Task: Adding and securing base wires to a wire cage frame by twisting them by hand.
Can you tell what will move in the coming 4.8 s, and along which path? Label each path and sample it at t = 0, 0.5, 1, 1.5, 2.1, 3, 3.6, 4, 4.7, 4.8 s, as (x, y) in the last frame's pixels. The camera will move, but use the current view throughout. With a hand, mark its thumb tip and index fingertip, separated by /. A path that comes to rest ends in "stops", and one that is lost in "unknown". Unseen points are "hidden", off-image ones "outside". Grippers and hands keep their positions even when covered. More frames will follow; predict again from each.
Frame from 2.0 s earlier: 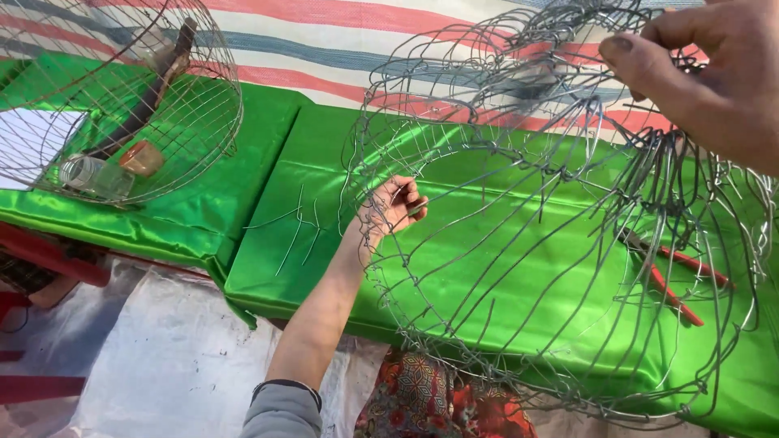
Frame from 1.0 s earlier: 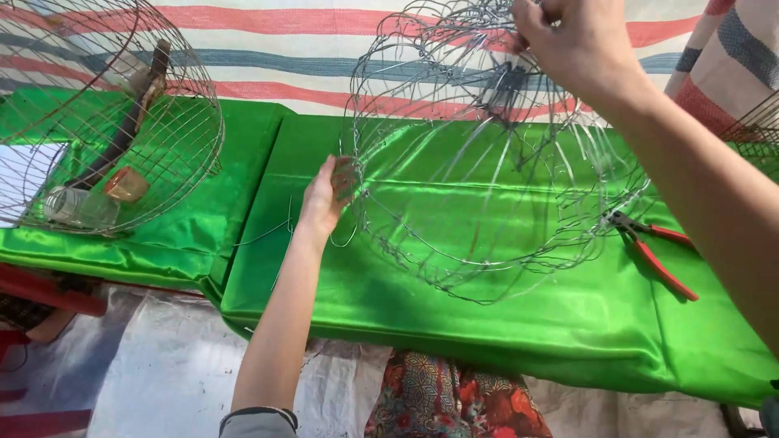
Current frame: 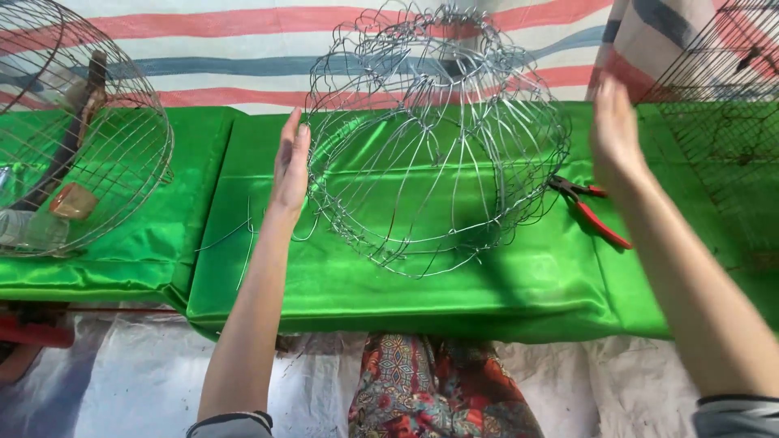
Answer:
left hand: (302, 128)/(297, 110) (292, 129)/(290, 114) (298, 213)/(288, 216) (280, 202)/(280, 196) (306, 220)/(298, 203) (261, 246)/(256, 247) (262, 234)/(264, 238) (256, 222)/(245, 216) (280, 211)/(271, 211) (285, 194)/(275, 193)
right hand: (604, 89)/(605, 77) (575, 114)/(559, 121) (584, 199)/(572, 189) (542, 227)/(540, 215) (531, 235)/(527, 221) (528, 245)/(521, 233) (523, 246)/(515, 236) (524, 245)/(515, 237) (526, 244)/(517, 235) (533, 238)/(527, 226)

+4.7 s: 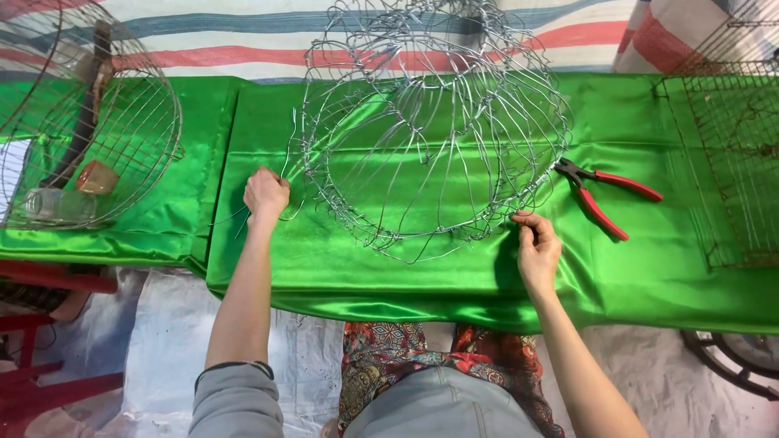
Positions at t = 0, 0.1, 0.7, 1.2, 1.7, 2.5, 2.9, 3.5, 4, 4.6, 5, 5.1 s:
silver dome-shaped wire cage frame: (435, 122) (435, 122) (448, 132) (448, 131) (446, 127) (448, 126) (443, 128) (437, 127) (434, 126) (433, 125) (437, 129) (440, 126)
left hand: (286, 183)/(277, 182) (288, 170)/(278, 168) (491, 230)/(487, 207) (495, 214)/(494, 203) (496, 206)/(497, 205) (500, 210)/(496, 210) (495, 206)/(498, 204) (484, 210)/(488, 194) (480, 205)/(483, 190) (483, 204)/(483, 198) (491, 216)/(489, 215) (490, 218)/(488, 220)
right hand: (524, 227)/(515, 219) (531, 222)/(526, 210) (507, 196)/(507, 188) (499, 205)/(499, 199) (499, 205)/(497, 202) (505, 206)/(503, 196) (497, 188)/(497, 182) (498, 181)/(497, 174) (500, 179)/(495, 161) (501, 180)/(497, 161) (532, 183)/(528, 167) (541, 187)/(540, 170)

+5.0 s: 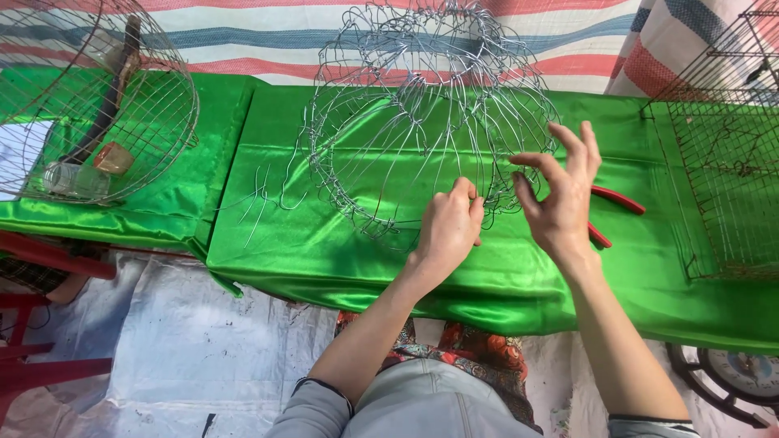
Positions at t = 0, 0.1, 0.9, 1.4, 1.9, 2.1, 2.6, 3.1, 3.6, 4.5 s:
left hand: (479, 205)/(477, 204) (478, 208)/(477, 210) (452, 218)/(454, 203) (464, 217)/(471, 213) (459, 222)/(459, 221) (453, 219)/(456, 219) (453, 212)/(458, 219) (452, 205)/(459, 217) (451, 206)/(458, 214) (449, 216)/(457, 218)
right hand: (518, 175)/(514, 159) (526, 180)/(525, 163) (487, 205)/(483, 194) (482, 201)/(482, 194) (481, 201)/(484, 195) (482, 200)/(485, 193) (473, 214)/(482, 210) (472, 208)/(484, 201) (467, 210)/(474, 204) (480, 210)/(472, 204)

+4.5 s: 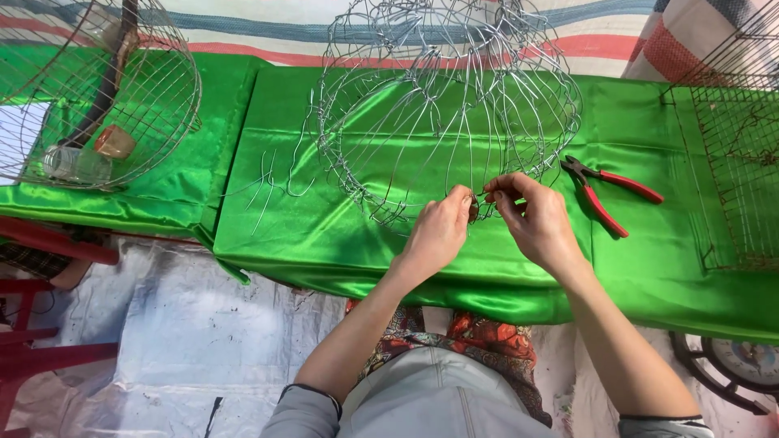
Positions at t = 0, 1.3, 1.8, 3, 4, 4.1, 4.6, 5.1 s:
left hand: (466, 203)/(473, 205) (408, 235)/(402, 230) (405, 233)/(404, 234) (407, 238)/(401, 236) (414, 212)/(426, 206) stops
right hand: (497, 196)/(489, 190) (481, 193)/(480, 194) (476, 193)/(478, 196) (477, 199)/(480, 197) (469, 203)/(463, 194) (467, 200)/(461, 193) stops

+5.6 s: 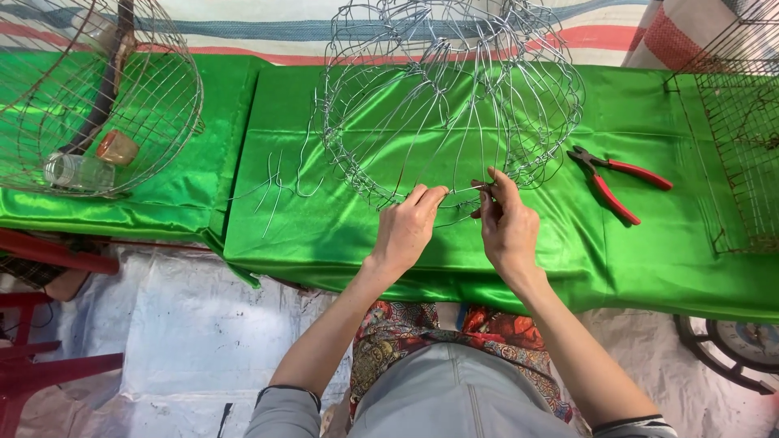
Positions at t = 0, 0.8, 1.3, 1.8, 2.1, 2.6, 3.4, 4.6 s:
left hand: (436, 202)/(446, 195) (461, 201)/(476, 189) (485, 177)/(503, 167) (480, 178)/(486, 174) (478, 177)/(482, 176) (476, 176)/(493, 173) (399, 194)/(398, 179) (405, 195)/(401, 192)
right hand: (486, 198)/(487, 172) (491, 196)/(493, 178) (487, 195)/(494, 185) (484, 192)/(484, 191) (482, 189)/(480, 191) (486, 190)/(485, 181) (482, 188)/(484, 175) (472, 199)/(467, 184)

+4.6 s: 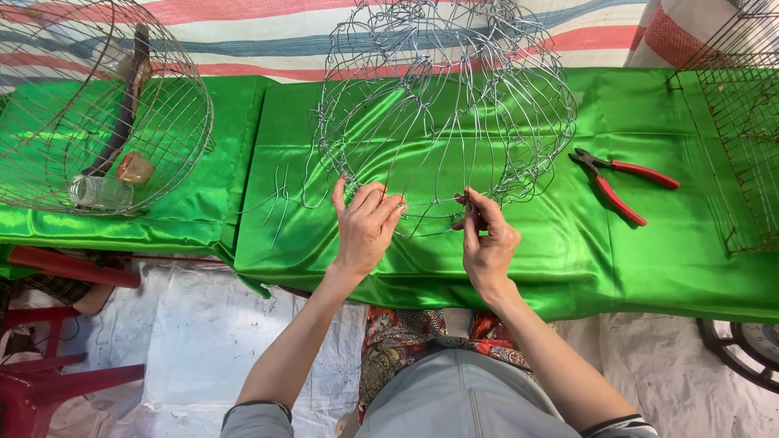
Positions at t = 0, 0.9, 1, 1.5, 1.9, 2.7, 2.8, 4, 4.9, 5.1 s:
silver dome-shaped wire cage frame: (446, 109) (446, 111) (446, 111) (440, 82) (439, 48) (434, 34) (435, 33) (427, 36) (435, 34) (434, 38)
left hand: (405, 206)/(401, 203) (405, 203)/(401, 198) (404, 202)/(400, 197) (392, 154)/(389, 153) (380, 129)/(371, 107) (457, 157)/(450, 150) (454, 156)/(448, 144) (437, 163)/(436, 143) (426, 151)/(445, 144) (434, 155)/(446, 151)
right hand: (471, 207)/(466, 193) (475, 205)/(466, 188) (471, 200)/(464, 189) (467, 155)/(459, 141) (472, 80)/(460, 72) (456, 34)/(450, 46) (458, 33)/(451, 48) (465, 62)/(448, 68) (490, 35)/(477, 48) (483, 48)/(471, 61)

